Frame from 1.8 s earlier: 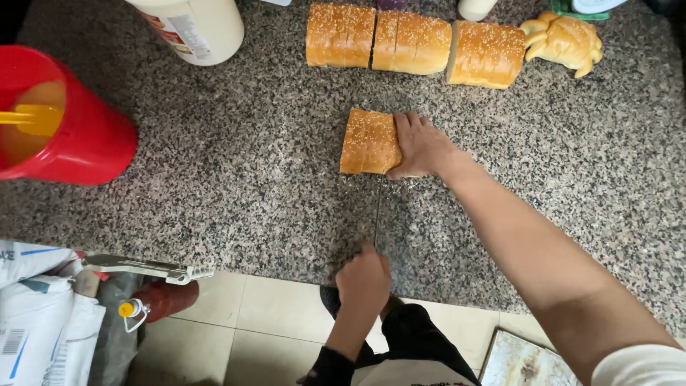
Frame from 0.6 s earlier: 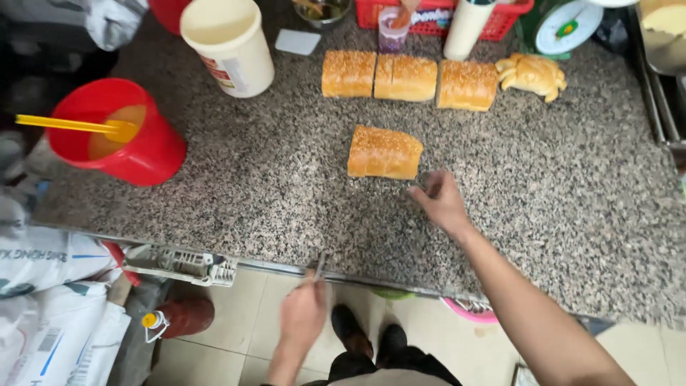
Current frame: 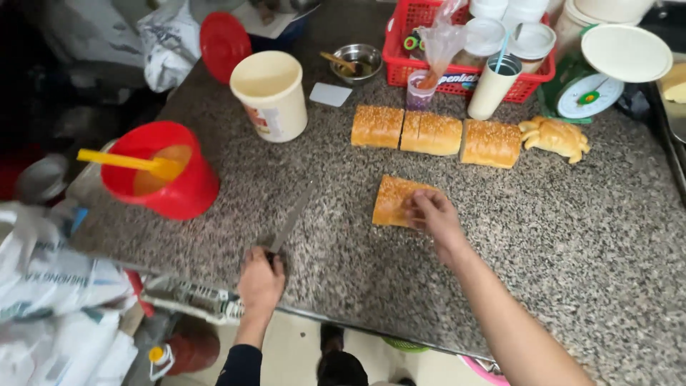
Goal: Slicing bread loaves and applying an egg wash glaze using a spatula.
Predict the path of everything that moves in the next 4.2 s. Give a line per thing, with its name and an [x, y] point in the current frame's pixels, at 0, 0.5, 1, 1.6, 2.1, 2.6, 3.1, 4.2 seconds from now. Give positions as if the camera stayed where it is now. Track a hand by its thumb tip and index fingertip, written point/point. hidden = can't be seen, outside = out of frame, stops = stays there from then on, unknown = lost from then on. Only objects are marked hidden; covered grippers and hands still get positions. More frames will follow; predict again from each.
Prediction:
long bread knife with black handle: [288, 225] [332, 176] [300, 178] [300, 178] [300, 178] [300, 178] [300, 178] [341, 201]
sesame loaf section: [403, 203] [403, 203] [428, 205] [383, 171] [326, 140] [332, 137] [320, 133] [320, 133]
left hand: [277, 258]/[266, 251] [339, 193]/[329, 182] [457, 190]/[446, 178] [409, 150]/[400, 145] [348, 116]/[347, 121] [346, 112]/[347, 112] [291, 203]/[286, 191] [332, 231]/[331, 220]
right hand: [420, 194]/[414, 197] [479, 222]/[480, 235] [444, 218]/[424, 223] [405, 180]/[385, 180] [345, 143]/[323, 146] [343, 142]/[323, 152] [372, 156]/[371, 165] [459, 199]/[463, 201]

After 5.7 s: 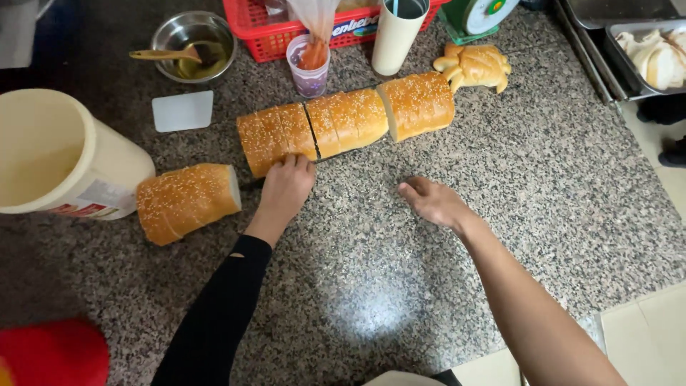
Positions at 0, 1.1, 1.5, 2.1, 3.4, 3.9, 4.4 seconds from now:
long bread knife with black handle: [330, 160] [274, 308] [418, 266] [396, 216] [583, 214] [599, 210] [590, 232]
left hand: [299, 177]/[300, 172] [269, 326]/[265, 319] [410, 299]/[407, 291] [368, 234]/[366, 228] [543, 242]/[539, 238] [542, 243]/[542, 233] [574, 270]/[566, 267]
right hand: [399, 185]/[405, 186] [437, 195]/[433, 195] [471, 187]/[464, 182] [507, 182]/[505, 166] [655, 130]/[608, 144] outside/[640, 143] outside/[644, 121]

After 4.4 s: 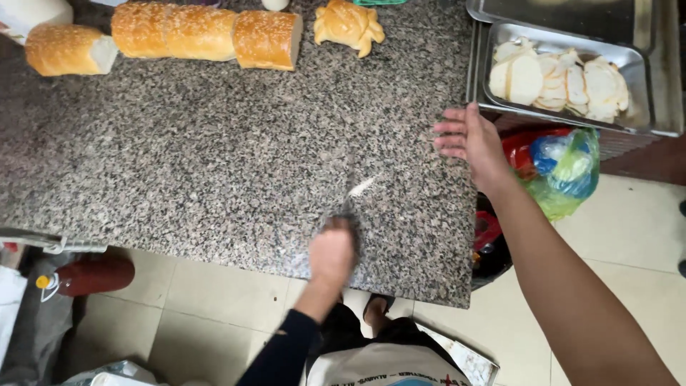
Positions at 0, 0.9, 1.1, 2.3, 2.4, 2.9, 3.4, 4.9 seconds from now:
long bread knife with black handle: [347, 204] [401, 115] [402, 116] [385, 131] [359, 136] [362, 115] [225, 155] hidden
left hand: [340, 238]/[338, 234] [380, 156]/[378, 143] [373, 145]/[364, 126] [352, 163]/[357, 134] [349, 168]/[349, 131] [360, 164]/[351, 128] [76, 226]/[45, 181] outside
right hand: [473, 104]/[444, 116] [429, 133]/[428, 138] [383, 155]/[376, 161] [490, 141]/[488, 146] [472, 120]/[466, 124] [410, 102]/[387, 108] [55, 142]/[20, 163] outside

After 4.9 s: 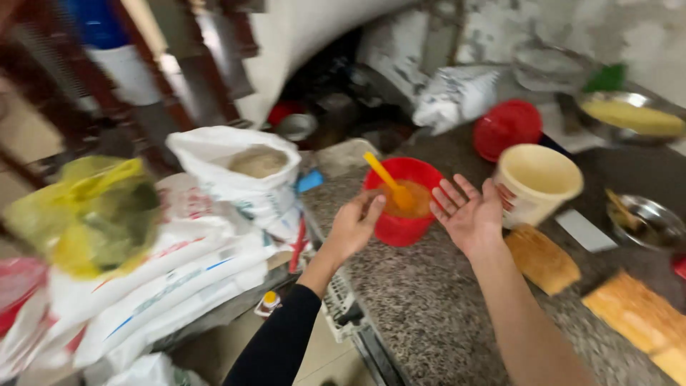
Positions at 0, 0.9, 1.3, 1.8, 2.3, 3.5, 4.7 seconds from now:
thick slice of sesame bread: hidden hidden hidden [529, 228] [523, 217] [483, 201] [512, 245]
yellow spatula: [388, 180] [388, 180] [388, 180] [388, 180] [388, 180] [388, 180] [439, 177]
cream plastic tub with red label: [534, 186] [534, 186] [533, 155] [526, 154] stops
red plastic bucket: [404, 200] [404, 200] [404, 200] [404, 200] [404, 200] [418, 175] [447, 178]
left hand: [382, 199]/[382, 195] [506, 152]/[509, 146] [498, 151]/[500, 147] [517, 162]/[522, 158] [499, 160]/[503, 155] [372, 154]/[379, 168] [433, 194]/[432, 193]
right hand: [491, 180]/[456, 177] [551, 192]/[554, 199] [572, 183]/[562, 187] [527, 230]/[540, 239] [498, 209]/[548, 223] [503, 182]/[480, 178] [548, 239]/[521, 223]

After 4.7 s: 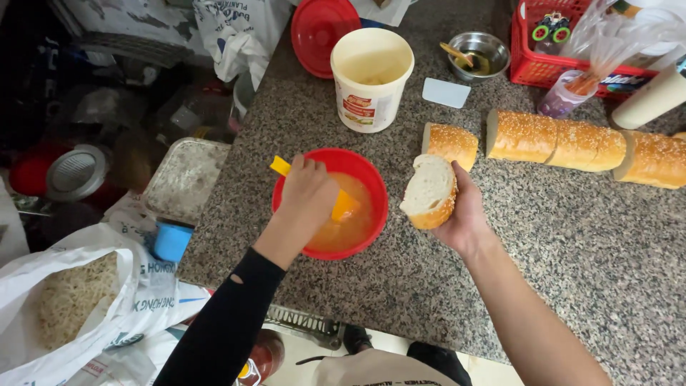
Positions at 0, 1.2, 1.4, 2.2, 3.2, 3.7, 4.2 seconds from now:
thick slice of sesame bread: [430, 191] [430, 185] [430, 184] [420, 189] [429, 209] [434, 207] [430, 213]
yellow spatula: [318, 190] [295, 185] [291, 186] [336, 197] [356, 173] [357, 150] [358, 142]
left hand: [322, 194]/[319, 192] [301, 181]/[294, 181] [294, 181]/[288, 179] [339, 214]/[347, 193] [371, 167]/[361, 164] [378, 148]/[366, 151] [384, 145]/[372, 139]
right hand: [456, 165]/[421, 163] [458, 160]/[423, 155] [458, 161]/[424, 155] [438, 158]/[404, 159] [449, 167]/[416, 169] [457, 164]/[418, 167] [438, 167]/[403, 177]

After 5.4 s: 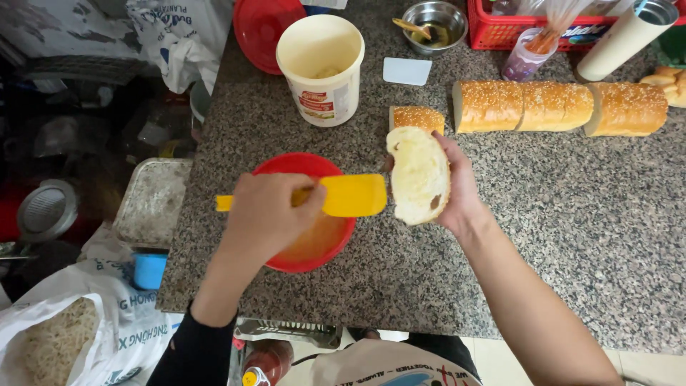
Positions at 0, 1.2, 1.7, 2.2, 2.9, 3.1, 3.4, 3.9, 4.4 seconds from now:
thick slice of sesame bread: [419, 175] [389, 214] [391, 212] [407, 197] [416, 187] [418, 186] [417, 180] [405, 192] [395, 198]
yellow spatula: [309, 198] [344, 169] [339, 156] [338, 203] [331, 205] [314, 193] [320, 218] [303, 205] [265, 203]
left hand: [325, 189]/[317, 190] [360, 182]/[351, 169] [369, 169]/[357, 158] [356, 196]/[342, 198] [345, 201]/[334, 202] [336, 188]/[321, 195] [341, 209]/[331, 209] [317, 199]/[311, 198] [280, 195]/[270, 197]
right hand: [436, 135]/[397, 143] [384, 162]/[356, 177] [391, 167]/[363, 184] [411, 160]/[382, 172] [425, 150]/[397, 158] [426, 149]/[395, 158] [430, 144]/[397, 153] [402, 213]/[434, 173] [385, 219]/[408, 168]

